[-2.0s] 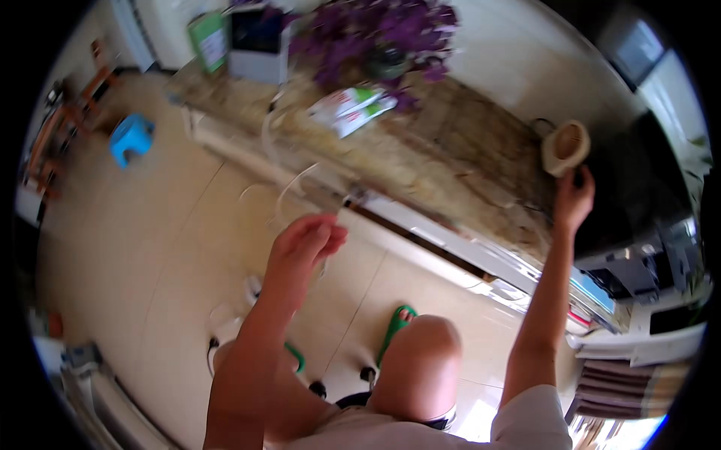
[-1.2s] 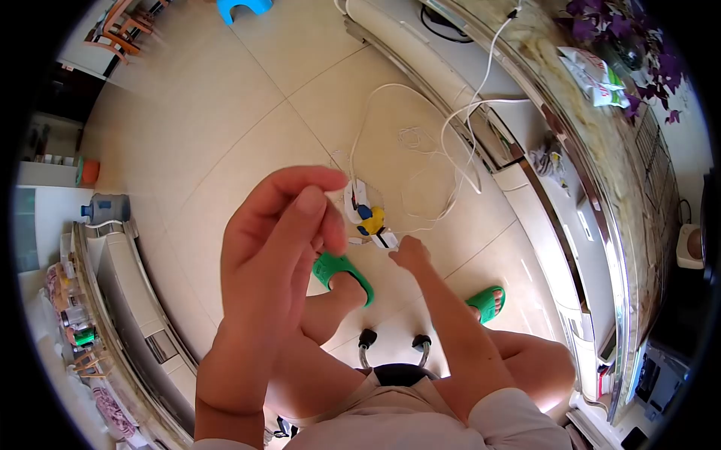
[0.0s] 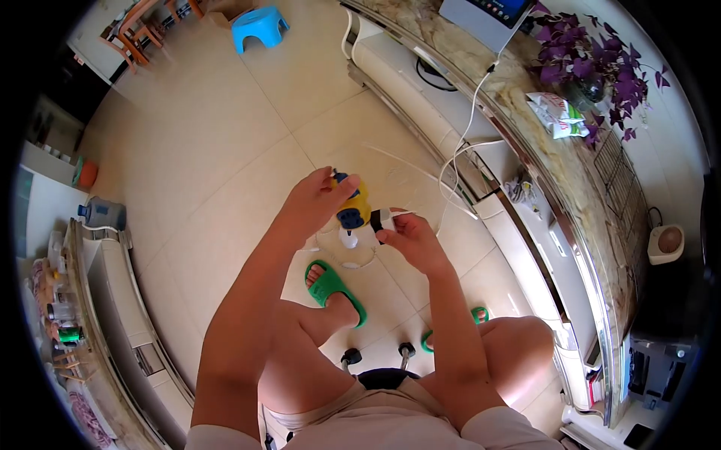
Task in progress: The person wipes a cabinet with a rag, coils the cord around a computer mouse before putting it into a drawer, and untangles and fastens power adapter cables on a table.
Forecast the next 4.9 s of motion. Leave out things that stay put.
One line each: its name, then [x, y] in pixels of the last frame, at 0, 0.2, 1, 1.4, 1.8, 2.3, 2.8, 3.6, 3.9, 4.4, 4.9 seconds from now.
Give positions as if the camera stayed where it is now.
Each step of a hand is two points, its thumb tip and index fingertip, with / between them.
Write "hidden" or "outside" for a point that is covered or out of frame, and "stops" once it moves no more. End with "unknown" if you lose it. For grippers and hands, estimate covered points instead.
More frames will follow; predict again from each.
yellow and blue power socket with white adapter and cord: [353, 204] [346, 211] [255, 206] [278, 249] [325, 329] [299, 331] [295, 304] [359, 233] [398, 231] [403, 216] [400, 216]
left hand: [353, 180]/[341, 182] [351, 191]/[347, 194] [227, 171]/[267, 172] [251, 202]/[294, 214] [315, 289]/[351, 301] [280, 295]/[324, 310] [275, 272]/[313, 275] [370, 207]/[371, 204] [409, 198]/[405, 204] [401, 182]/[411, 197] [391, 182]/[401, 197]
right hand: [378, 235]/[375, 220] [378, 248]/[377, 225] [367, 272]/[399, 222] [360, 253]/[373, 236] [338, 227]/[331, 186] [344, 235]/[349, 216] [341, 226]/[346, 230] [450, 156]/[452, 154] [423, 165]/[427, 166] [396, 149]/[396, 156] [387, 159]/[389, 166]

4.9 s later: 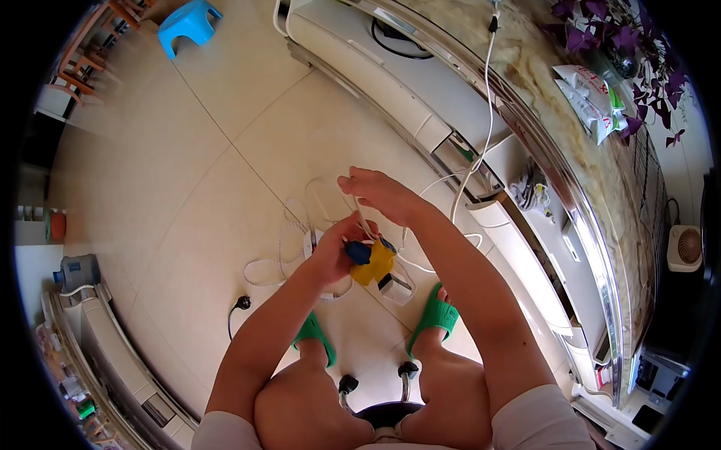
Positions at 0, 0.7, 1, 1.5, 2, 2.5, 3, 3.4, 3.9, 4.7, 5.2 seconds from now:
yellow and blue power socket with white adapter and cord: [372, 261] [351, 267] [336, 290] [329, 311] [331, 309] [360, 316] [358, 298] [355, 305] [339, 316] [392, 211] [417, 230]
left hand: [354, 211]/[372, 229] [319, 213]/[347, 233] [298, 228]/[329, 258] [298, 241]/[320, 286] [294, 244]/[321, 290] [339, 254]/[354, 292] [363, 231]/[377, 232] [361, 249]/[372, 250] [348, 267]/[357, 266] [364, 152]/[376, 150] [392, 165]/[405, 164]
right hand: [343, 181]/[350, 183] [445, 253]/[434, 251] [411, 302]/[415, 243] [411, 298]/[415, 248] [449, 261]/[448, 272] [405, 238]/[399, 248] [385, 258]/[392, 270] [379, 283]/[392, 282] [389, 156]/[386, 153] [405, 189]/[405, 187] [419, 184]/[414, 174]

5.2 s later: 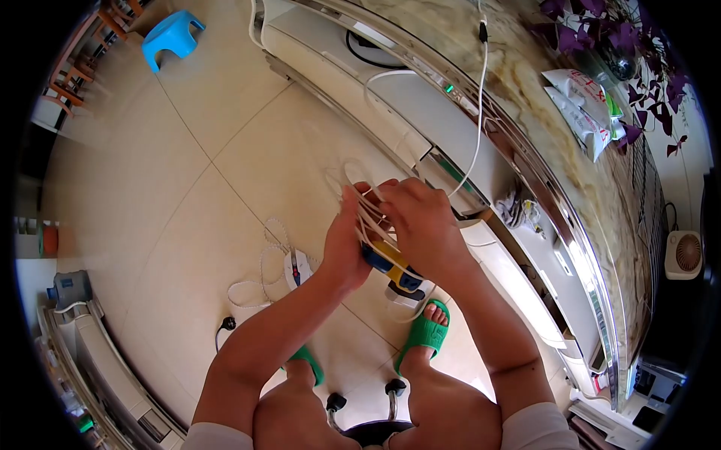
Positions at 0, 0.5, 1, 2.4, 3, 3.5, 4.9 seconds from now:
yellow and blue power socket with white adapter and cord: [390, 262] [370, 229] [441, 200] hidden hidden hidden [511, 175]
white wired computer mouse with braided cord: [297, 270] [297, 270] [297, 270] [297, 270] [297, 270] [297, 270] [276, 259]
left hand: [362, 192]/[376, 189] [333, 168]/[336, 180] [404, 130]/[406, 148] [423, 134]/[433, 122] [393, 93]/[404, 85] [312, 156]/[329, 139] [284, 275]/[273, 252]
right hand: [391, 213]/[385, 201] [492, 215]/[489, 200] [540, 234]/[545, 225] [504, 165]/[519, 142] [470, 173]/[479, 145] [461, 148]/[468, 126] [359, 254]/[354, 238]

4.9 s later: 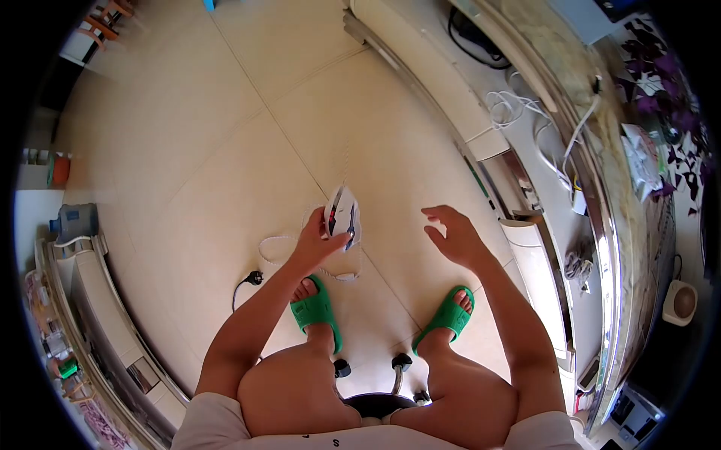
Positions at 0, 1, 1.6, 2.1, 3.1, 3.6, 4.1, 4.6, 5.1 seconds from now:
white wired computer mouse with braided cord: [342, 219] [418, 410] [503, 438] [444, 445] [537, 359] [537, 390] [551, 448] [560, 422] [562, 402]
left hand: [349, 237]/[335, 211] [378, 373]/[393, 349] [485, 379]/[524, 349] [497, 385]/[517, 362] [613, 296]/[620, 267] [605, 324]/[615, 301] outside/[590, 410] outside/[616, 411] outside/[604, 404]

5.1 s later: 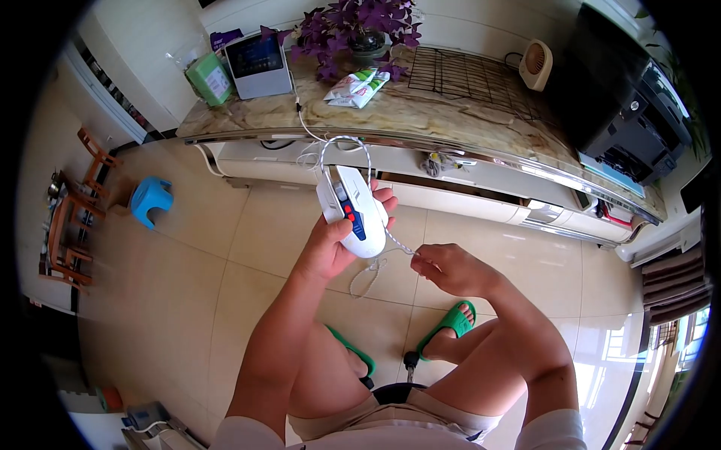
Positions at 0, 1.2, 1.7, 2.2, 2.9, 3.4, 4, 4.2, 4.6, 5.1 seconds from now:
white wired computer mouse with braided cord: [353, 213] [402, 247] [366, 217] [347, 207] [395, 231] [401, 238] [363, 213] [341, 204] [341, 207] [397, 237]
left hand: [348, 223]/[373, 180] [395, 267]/[427, 239] [343, 218]/[384, 189] [342, 213]/[371, 181] [398, 246]/[413, 216] [400, 243]/[424, 228] [355, 210]/[389, 183] [327, 200]/[360, 172] [336, 207]/[355, 179] [397, 252]/[421, 219]
right hand: [418, 265]/[420, 266] [444, 197]/[437, 199] [423, 229]/[387, 236] [411, 262]/[410, 265] [443, 198]/[439, 200] [431, 192]/[426, 191] [419, 211]/[403, 211] [400, 290]/[395, 280] [434, 237]/[427, 234] [440, 193]/[429, 189]

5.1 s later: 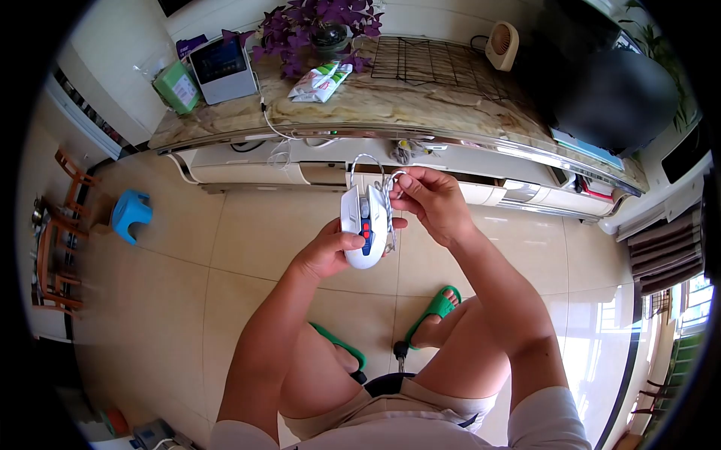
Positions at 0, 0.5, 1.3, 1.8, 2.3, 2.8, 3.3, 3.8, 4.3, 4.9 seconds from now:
white wired computer mouse with braided cord: [365, 226] [330, 214] [356, 223] [364, 229] [363, 229] [391, 261] [385, 272] [368, 272] [353, 267] [355, 264]
left hand: [364, 240]/[388, 206] [323, 222]/[354, 188] [359, 238]/[370, 207] [362, 244]/[382, 215] [350, 235]/[375, 210] [379, 272]/[408, 241] [404, 242]/[392, 225] [386, 228]/[378, 225] [365, 218]/[371, 216] [364, 208]/[372, 215]
right hand: [405, 177]/[394, 175] [381, 264]/[361, 234] [387, 218]/[390, 190] [374, 210]/[368, 203] [405, 173]/[393, 185] [424, 160]/[408, 168] [382, 184]/[380, 187] [369, 193]/[356, 195] [373, 209]/[367, 202] [379, 211]/[373, 194]

